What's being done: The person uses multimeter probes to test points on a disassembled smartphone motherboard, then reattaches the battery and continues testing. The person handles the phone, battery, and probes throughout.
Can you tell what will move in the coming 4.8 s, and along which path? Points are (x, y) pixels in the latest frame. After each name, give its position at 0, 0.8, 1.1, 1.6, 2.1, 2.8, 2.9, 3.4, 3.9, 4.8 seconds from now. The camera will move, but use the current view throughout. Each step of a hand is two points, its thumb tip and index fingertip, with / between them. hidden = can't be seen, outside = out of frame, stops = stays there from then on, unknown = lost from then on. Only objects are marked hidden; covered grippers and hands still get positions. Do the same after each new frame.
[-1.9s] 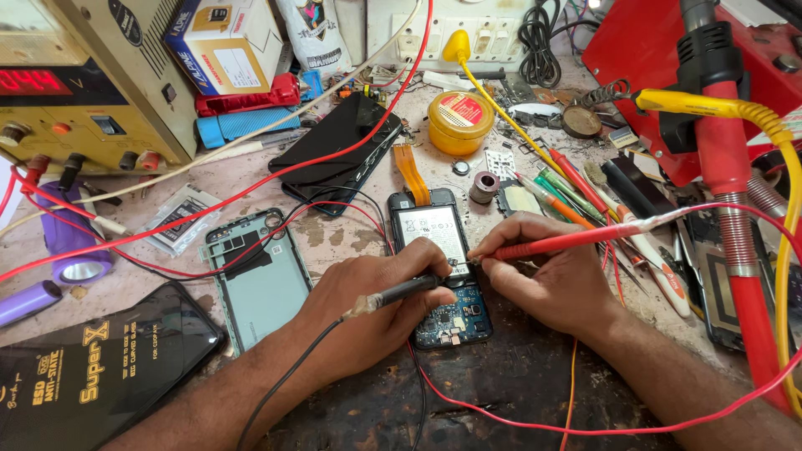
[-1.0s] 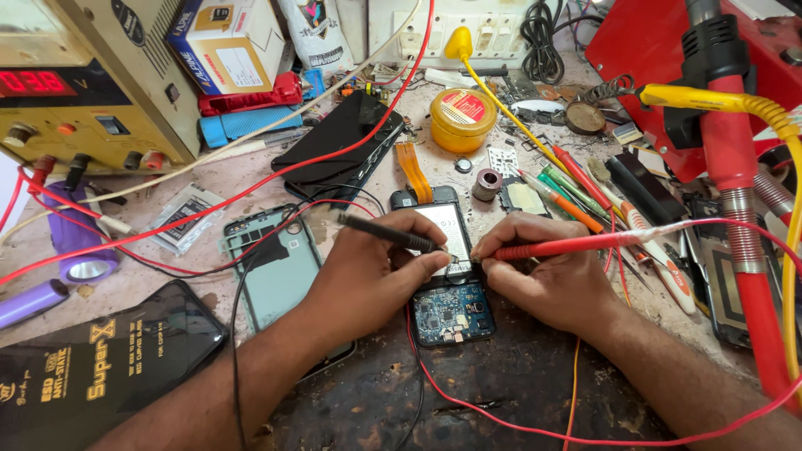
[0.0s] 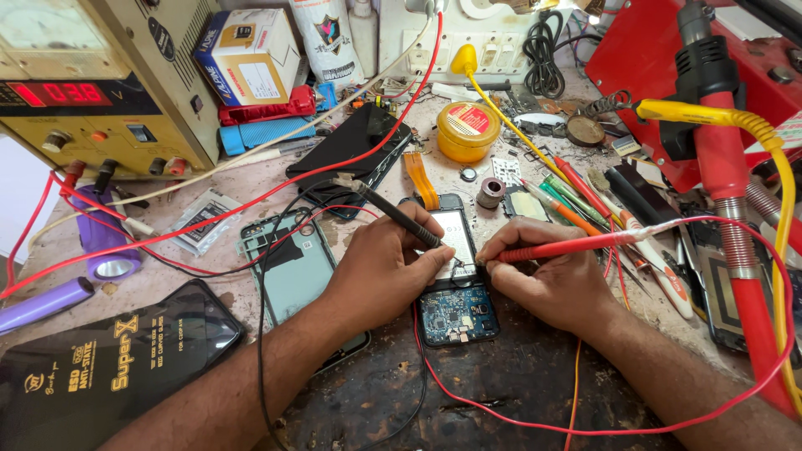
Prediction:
black test probe: (401, 218) (401, 219) (403, 220) (404, 221) (407, 222) (413, 220) (416, 214) (413, 206) stops
red test probe: (566, 246) (564, 244) (565, 244) (564, 245) (568, 249) (574, 249) (571, 247) (568, 231) (568, 229) (563, 228)
right hand: (491, 271)/(489, 259) (495, 270)/(489, 258) (496, 270)/(489, 258) (494, 271)/(489, 259) (496, 273)/(492, 261) (504, 267)/(505, 253) (511, 263)/(508, 249) (510, 252)/(508, 238) (512, 247)/(509, 235) (503, 249)/(499, 235)

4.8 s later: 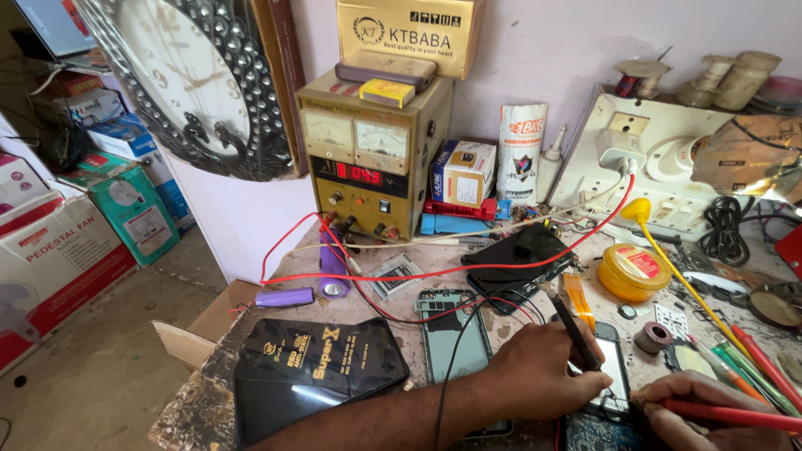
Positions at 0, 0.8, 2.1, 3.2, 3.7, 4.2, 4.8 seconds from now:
black test probe: (573, 332) (577, 340) (584, 340) (584, 338) (584, 337) (593, 334) (590, 329)
red test probe: (733, 415) (754, 431) (759, 421) (760, 418) (762, 419) (768, 416) (757, 406)
left hand: (605, 387)/(593, 366) (616, 400)/(602, 377) (620, 397)/(605, 373) (622, 396)/(606, 373) (621, 397)/(605, 374) (628, 391)/(614, 366) (623, 388)/(610, 364)
right hand: (651, 411)/(649, 394) (660, 429)/(654, 416) (666, 423)/(659, 410) (666, 422)/(657, 410) (667, 423)/(657, 412) (672, 413)/(669, 402) (672, 411)/(664, 396)

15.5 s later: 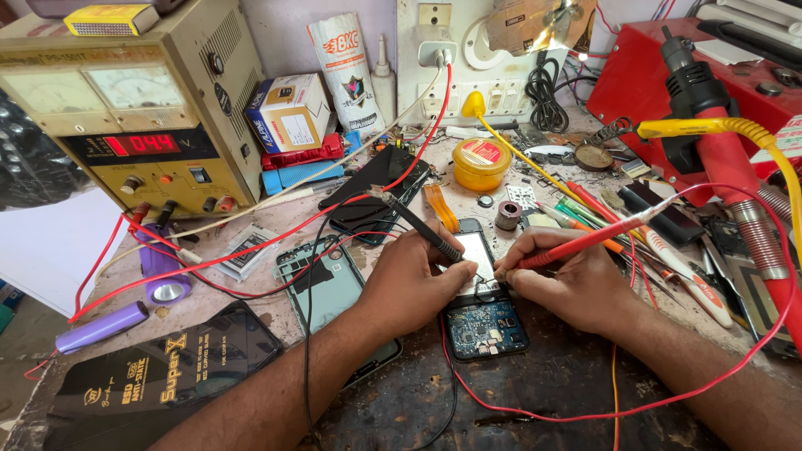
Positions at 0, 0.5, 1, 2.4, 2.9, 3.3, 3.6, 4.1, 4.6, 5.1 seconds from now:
black test probe: (424, 229) (400, 218) (366, 200) (289, 264) stops
red test probe: (576, 243) (583, 257) (401, 178) (268, 240) stops
opened smartphone with battery and exposed motherboard: (477, 289) (477, 289) (477, 289) (477, 289) (477, 289) (477, 289) (471, 292) (486, 287) (495, 269) (506, 285)
left hand: (474, 269)/(452, 256) (459, 239)/(445, 230) (427, 198)/(430, 202) (413, 309)/(394, 294) (435, 347)/(424, 279) (422, 292)/(456, 246) (425, 293)/(470, 258) (451, 283)/(472, 231) (473, 295)/(463, 210) (537, 322)/(529, 288)
right hand: (511, 280)/(511, 273) (508, 259)/(505, 243) (505, 281)/(493, 242) (503, 261)/(499, 239) (437, 229)/(446, 223) (499, 280)/(467, 273) (469, 344)/(512, 252) (481, 354)/(514, 241) (540, 315)/(539, 212) (540, 230)/(555, 171)

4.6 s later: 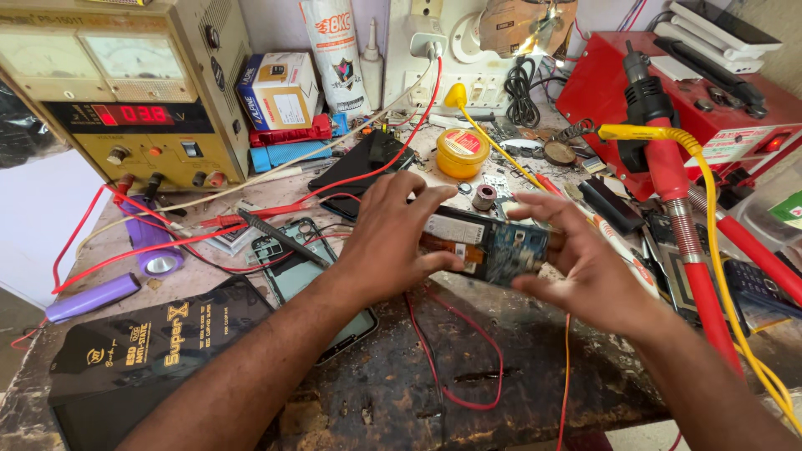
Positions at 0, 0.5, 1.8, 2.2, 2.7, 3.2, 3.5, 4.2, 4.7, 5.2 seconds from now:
opened smartphone with battery and exposed motherboard: (476, 246) (487, 259) (489, 251) (499, 256) (507, 260) (499, 256) (504, 261) (508, 270) (511, 271) (500, 260)
left hand: (456, 268)/(450, 191) (513, 290)/(507, 261) (500, 279)/(505, 254) (493, 279)/(490, 251) (487, 279)/(496, 250) (484, 273)/(489, 248) (480, 280)/(494, 257) (469, 283)/(495, 253) (472, 285)/(498, 254) (484, 277)/(492, 254)
right hand: (514, 286)/(517, 195) (519, 210)/(535, 157) (518, 264)/(519, 228) (519, 269)/(530, 233) (515, 270)/(524, 243) (507, 280)/(515, 241) (503, 280)/(513, 243) (502, 284)/(508, 255) (503, 280)/(509, 255) (501, 279)/(505, 241)

